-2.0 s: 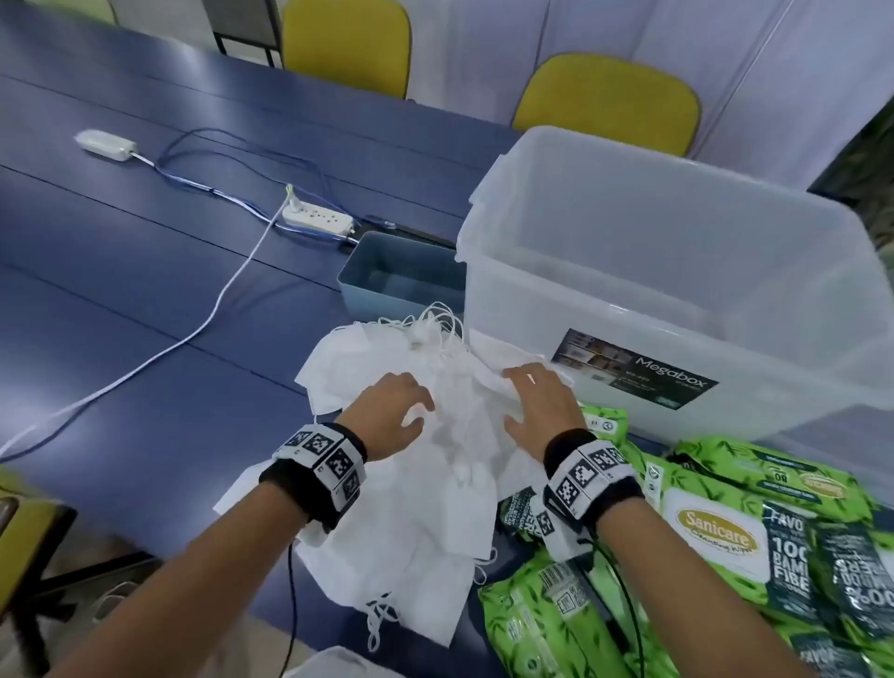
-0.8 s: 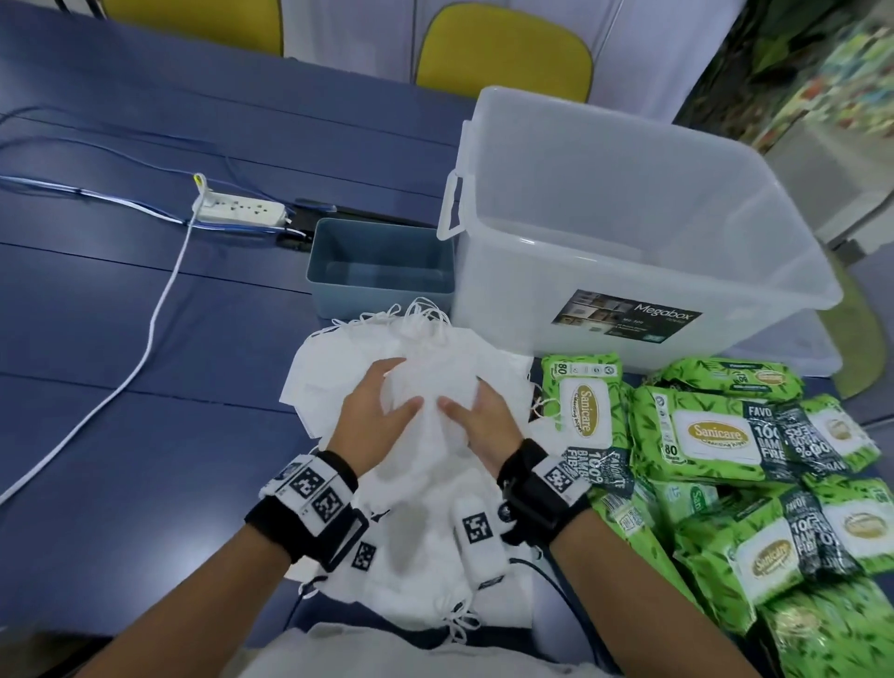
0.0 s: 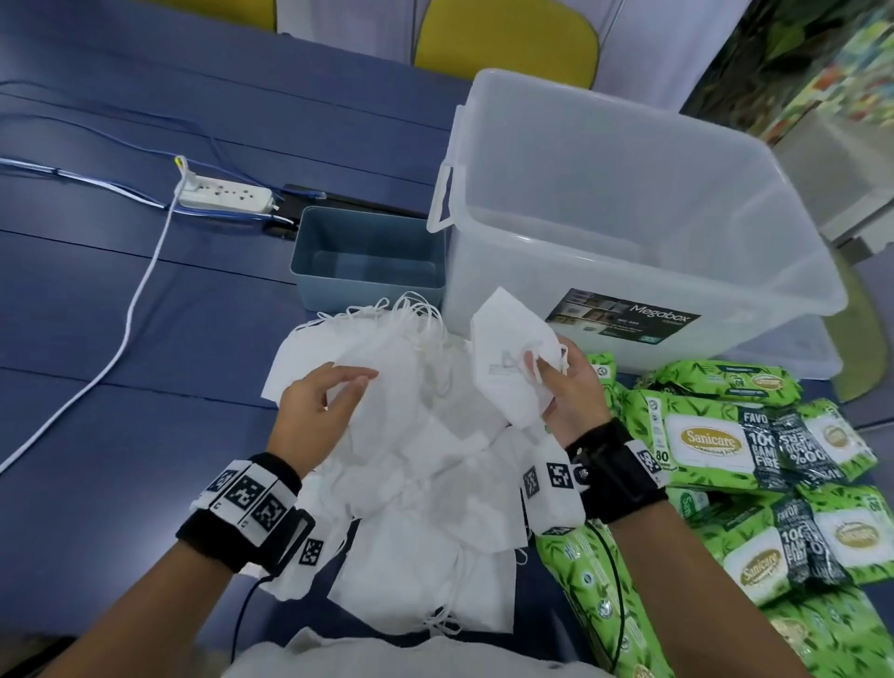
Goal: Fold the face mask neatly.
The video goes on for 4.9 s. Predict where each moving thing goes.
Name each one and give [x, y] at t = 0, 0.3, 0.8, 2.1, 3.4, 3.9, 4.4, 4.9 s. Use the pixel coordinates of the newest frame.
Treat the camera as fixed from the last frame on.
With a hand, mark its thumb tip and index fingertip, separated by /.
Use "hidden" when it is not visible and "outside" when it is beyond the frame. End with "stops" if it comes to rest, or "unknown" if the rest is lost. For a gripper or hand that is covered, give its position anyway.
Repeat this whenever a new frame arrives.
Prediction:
stack of white face masks: [380, 384] [375, 388] [351, 389] [397, 430] [356, 415] [289, 421] [263, 415] [302, 437]
white face mask: [513, 356] [473, 368] [428, 394] hidden hidden hidden hidden hidden
left hand: [366, 376]/[378, 373] [375, 412]/[364, 345] [336, 414]/[342, 348] [378, 419]/[365, 388] [351, 398]/[332, 362] [280, 408]/[255, 375] [251, 400]/[208, 352] [287, 412]/[294, 396]
right hand: [525, 352]/[535, 338] [481, 387]/[499, 340] [469, 412]/[437, 399] [440, 398]/[446, 415] [435, 421]/[439, 393] [414, 476]/[443, 395] [471, 409]/[484, 361] [431, 515]/[477, 449]

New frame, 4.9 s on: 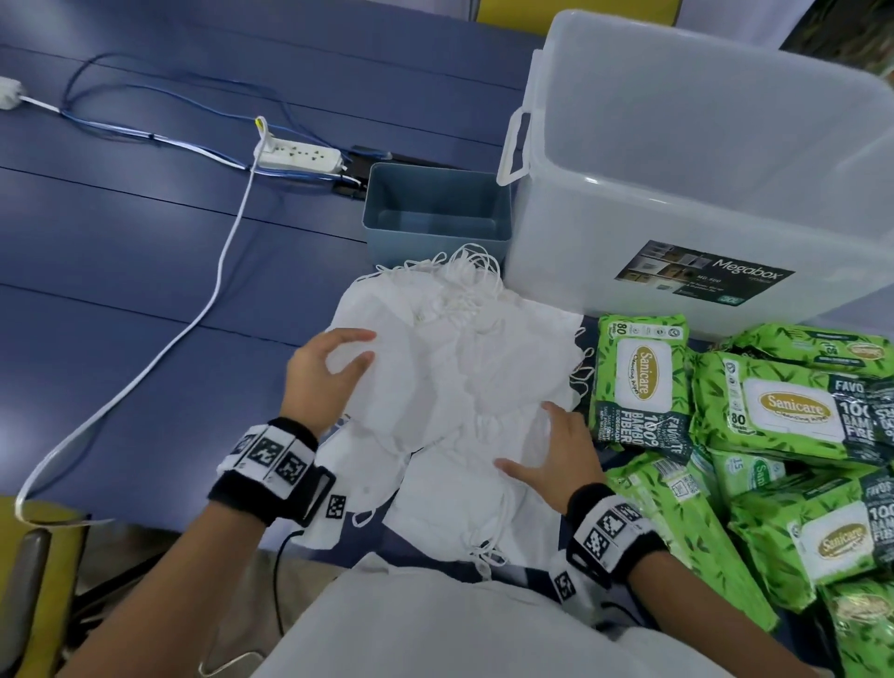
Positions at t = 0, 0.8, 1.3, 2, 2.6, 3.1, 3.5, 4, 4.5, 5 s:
stack of white face masks: [381, 375] [413, 370] [409, 367] [435, 333] [442, 318] [479, 321] [450, 305] [448, 348] [476, 372] [466, 368]
white face mask: [514, 440] [506, 415] [546, 350] [597, 304] [556, 314] [476, 410] hidden hidden hidden hidden
white face mask: hidden hidden hidden hidden hidden hidden [547, 347] [537, 307] hidden hidden
left hand: [368, 351]/[375, 337] [403, 343]/[408, 327] [394, 341]/[400, 324] [418, 308]/[438, 308] [420, 293]/[441, 286] [466, 310]/[454, 300] [434, 302]/[428, 300] [443, 317]/[443, 315] [485, 366]/[472, 373] [455, 341]/[447, 305]
right hand: [497, 460]/[542, 403] [495, 435]/[530, 400] [544, 381]/[558, 345] [603, 324]/[605, 296] [571, 298]/[565, 336] [480, 364]/[491, 362] [542, 358]/[556, 346] [553, 324]/[567, 305] [474, 387]/[480, 354] [472, 368]/[487, 341]

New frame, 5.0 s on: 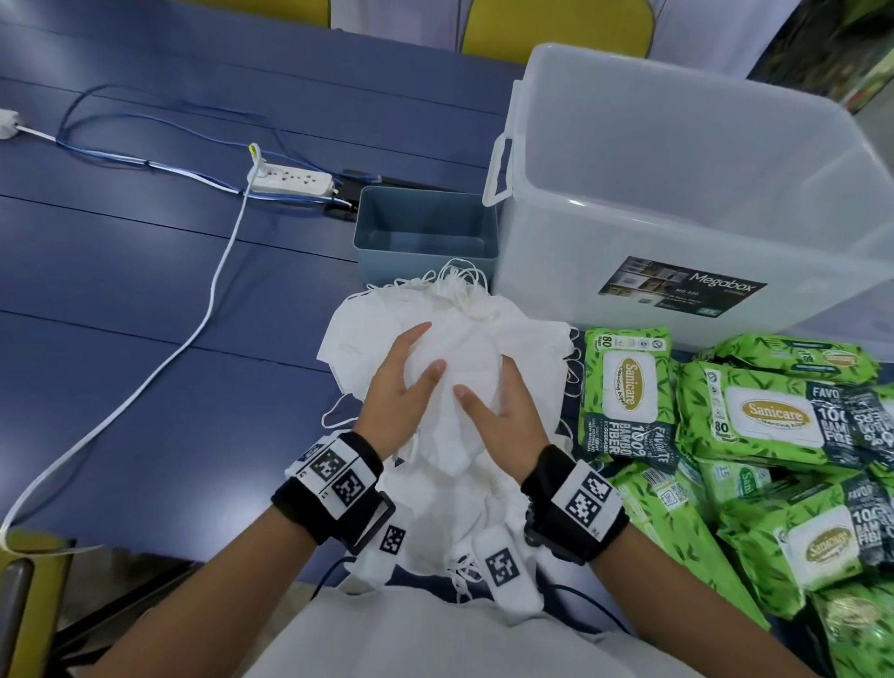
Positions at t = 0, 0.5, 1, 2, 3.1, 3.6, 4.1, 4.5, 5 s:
stack of white face masks: [453, 384] [457, 386] [426, 380] [315, 336] [447, 387] [452, 370] [462, 379] [457, 371] [453, 362]
white face mask: hidden hidden hidden [447, 483] [485, 345] [572, 321] hidden hidden hidden
left hand: [441, 357]/[433, 323] [449, 375]/[444, 357] [428, 362]/[418, 348] [317, 331]/[302, 322] [430, 334]/[444, 356] [443, 350]/[433, 320] [436, 342]/[455, 333] [454, 362]/[447, 323] [452, 376]/[439, 337]
right hand: [458, 384]/[472, 358] [446, 396]/[466, 380] [445, 347]/[452, 342] [455, 478]/[445, 439] [485, 335]/[486, 317] [580, 299]/[594, 289] [458, 341]/[489, 323] [456, 333]/[491, 325] [453, 359]/[474, 344]

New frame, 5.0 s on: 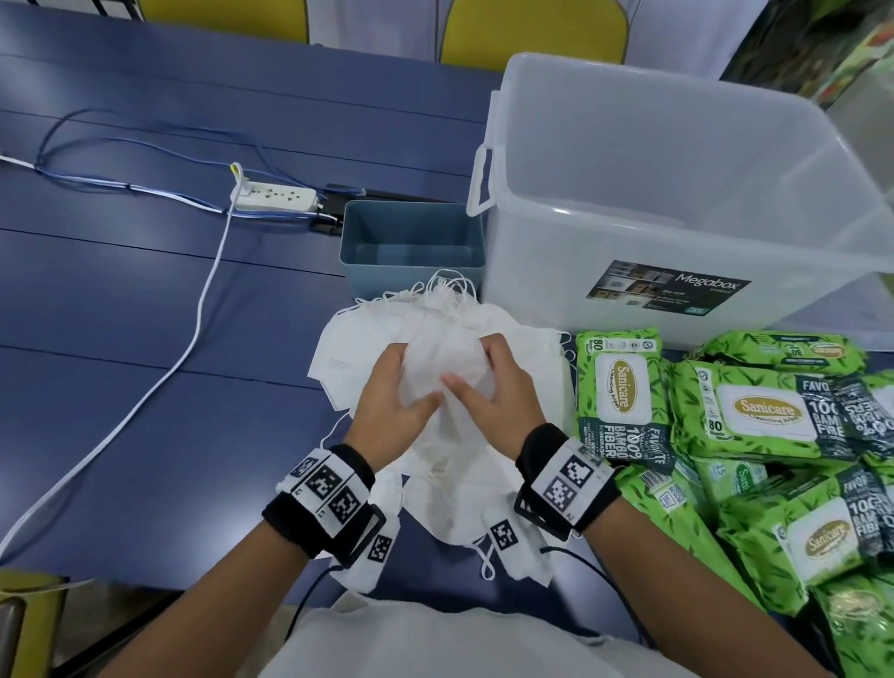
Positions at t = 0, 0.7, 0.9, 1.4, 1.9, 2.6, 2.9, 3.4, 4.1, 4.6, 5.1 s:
stack of white face masks: [444, 375] [449, 396] [444, 387] [337, 356] [251, 384] [225, 397] [225, 415] [253, 402] [427, 402] [513, 353] [513, 372]
white face mask: hidden hidden hidden hidden [341, 519] [368, 374] [343, 360] [353, 355] [470, 350] [563, 418] [626, 382]
left hand: [443, 389]/[429, 351] [438, 411]/[436, 369] [432, 388]/[424, 364] [338, 349]/[315, 338] [247, 374]/[229, 367] [217, 390]/[201, 385] [218, 408]/[201, 401] [254, 390]/[230, 387] [412, 357]/[422, 366] [480, 333]/[456, 363] [494, 341]/[500, 361]
right hand: [444, 372]/[465, 356] [454, 418]/[457, 385] [451, 404]/[458, 379] [395, 424]/[407, 397] [368, 511]/[308, 472] [368, 370]/[382, 337] [344, 359]/[347, 332] [369, 342]/[370, 324] [502, 368]/[481, 384] [584, 437]/[559, 441] [642, 349]/[661, 333]

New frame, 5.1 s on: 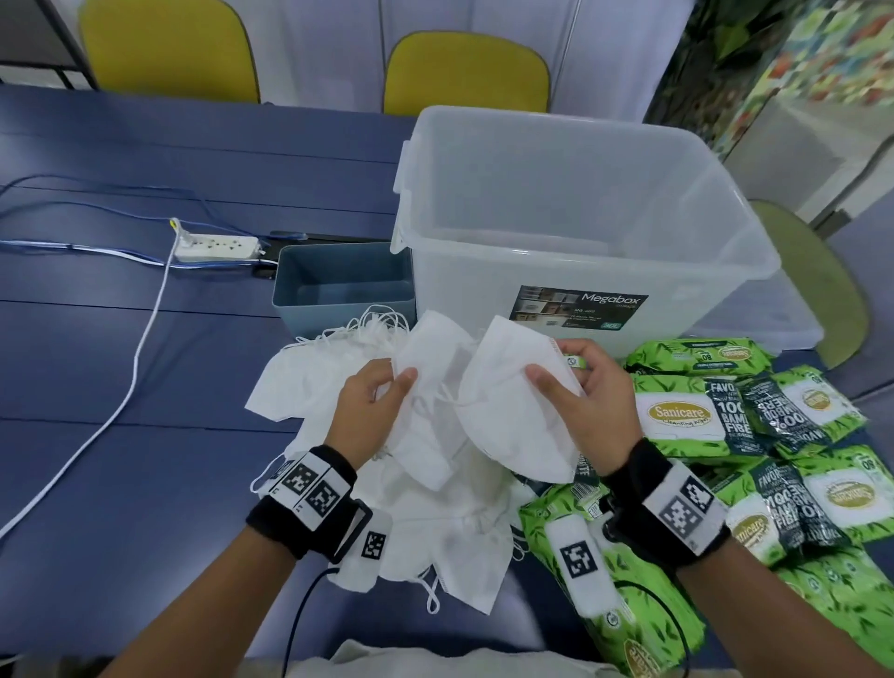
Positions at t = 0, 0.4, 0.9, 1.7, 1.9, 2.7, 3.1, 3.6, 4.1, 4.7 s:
stack of white face masks: [427, 398] [428, 486] [441, 463] [431, 471] [447, 430] [463, 422] [448, 430] [368, 422] [302, 437] [297, 412]
white face mask: [517, 398] [480, 454] [519, 406] [504, 469] [527, 419] hidden hidden hidden hidden hidden
white face mask: hidden hidden hidden hidden hidden hidden hidden hidden [420, 385] [467, 339]
left hand: [407, 370]/[415, 388] [449, 438]/[459, 433] [438, 412]/[440, 425] [431, 399]/[452, 427] [414, 415]/[436, 389] [431, 403]/[442, 374] [438, 423]/[423, 377] [386, 429]/[358, 413] [292, 434]/[277, 428] [287, 410]/[274, 399]
right hand: [530, 366]/[546, 350] [469, 435]/[482, 415] [536, 372]/[545, 380] [496, 435]/[509, 413] [552, 390]/[549, 361] [490, 396]/[493, 386] [461, 407]/[483, 371] [389, 428]/[403, 414] [378, 418]/[407, 340] [478, 314]/[480, 308]

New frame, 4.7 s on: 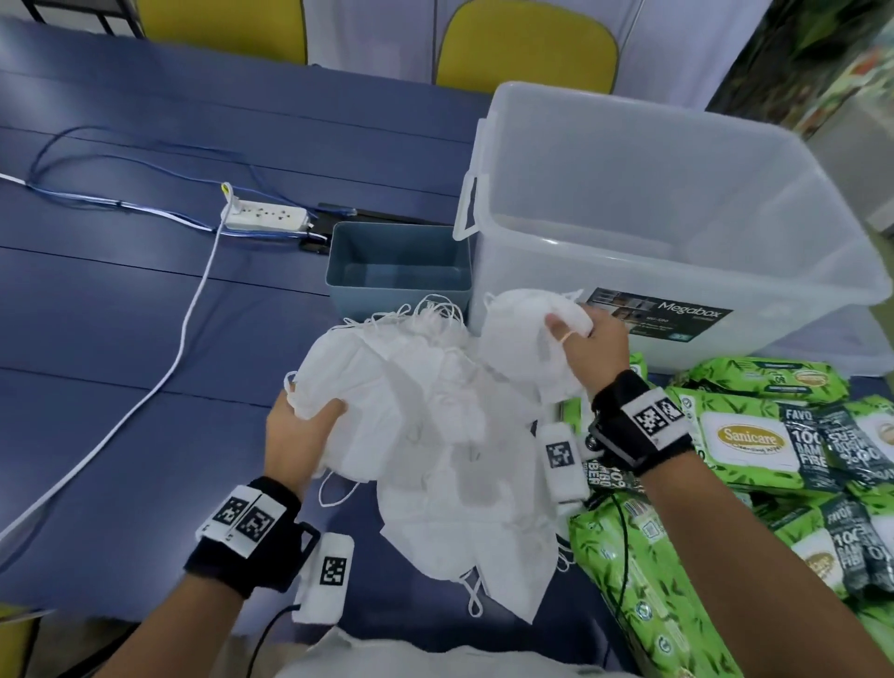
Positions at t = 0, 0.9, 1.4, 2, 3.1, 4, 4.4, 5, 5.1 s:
stack of white face masks: [355, 403] [436, 420] [448, 387] [438, 385] [451, 417] [431, 386] [325, 391] [233, 419] [245, 409]
white face mask: [531, 340] [459, 363] hidden hidden hidden hidden hidden hidden hidden
white face mask: [333, 364] [333, 364] [333, 364] [333, 364] [333, 364] [333, 364] [336, 367] [342, 370] [349, 337]
left hand: [347, 401]/[331, 385] [420, 384]/[411, 370] [445, 391]/[427, 373] [412, 377]/[428, 389] [438, 444]/[434, 396] [425, 411]/[392, 368] [323, 384]/[294, 372] [229, 416]/[206, 410] [240, 407]/[221, 397]
right hand: [549, 315]/[548, 309] [491, 434]/[495, 359] [494, 407]/[489, 366] [456, 457]/[407, 412] [451, 445]/[467, 416] [437, 416]/[446, 378] [366, 370]/[378, 364] [359, 371]/[368, 334] [370, 341]/[378, 309]

